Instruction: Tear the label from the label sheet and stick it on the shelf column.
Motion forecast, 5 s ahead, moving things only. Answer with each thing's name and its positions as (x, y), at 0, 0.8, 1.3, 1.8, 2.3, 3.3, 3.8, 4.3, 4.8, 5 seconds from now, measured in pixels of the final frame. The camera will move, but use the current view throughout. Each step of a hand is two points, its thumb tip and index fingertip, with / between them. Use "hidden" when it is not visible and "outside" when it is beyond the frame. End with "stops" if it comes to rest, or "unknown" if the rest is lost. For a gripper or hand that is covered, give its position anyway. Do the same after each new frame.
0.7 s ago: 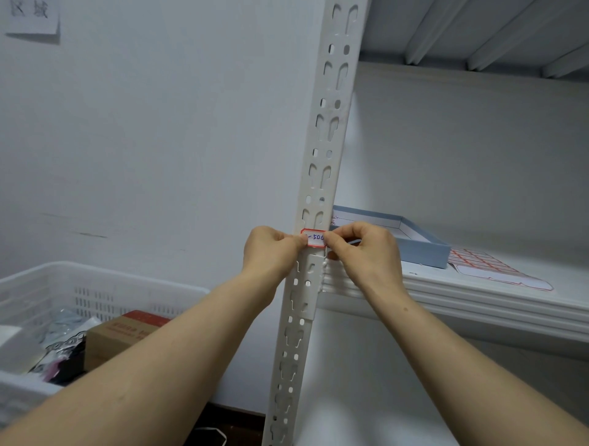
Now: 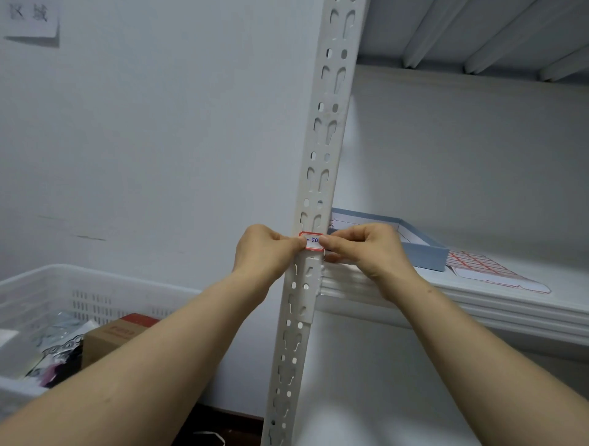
left hand: (304, 235)/(294, 256) (307, 229)/(289, 214) (294, 222)/(311, 234) (290, 227)/(311, 235) (313, 243)/(311, 229) (311, 239)/(313, 232) (311, 234)/(313, 240) (296, 230)/(306, 232) (304, 233)/(300, 231) (301, 231)/(305, 233)
right hand: (320, 240)/(322, 244) (312, 238)/(314, 242) (303, 226)/(313, 248) (304, 251)/(309, 246) (316, 246)/(313, 242) (308, 240)/(309, 243) (314, 232)/(315, 247) (307, 228)/(320, 243) (320, 244)/(313, 242) (324, 238)/(314, 242)

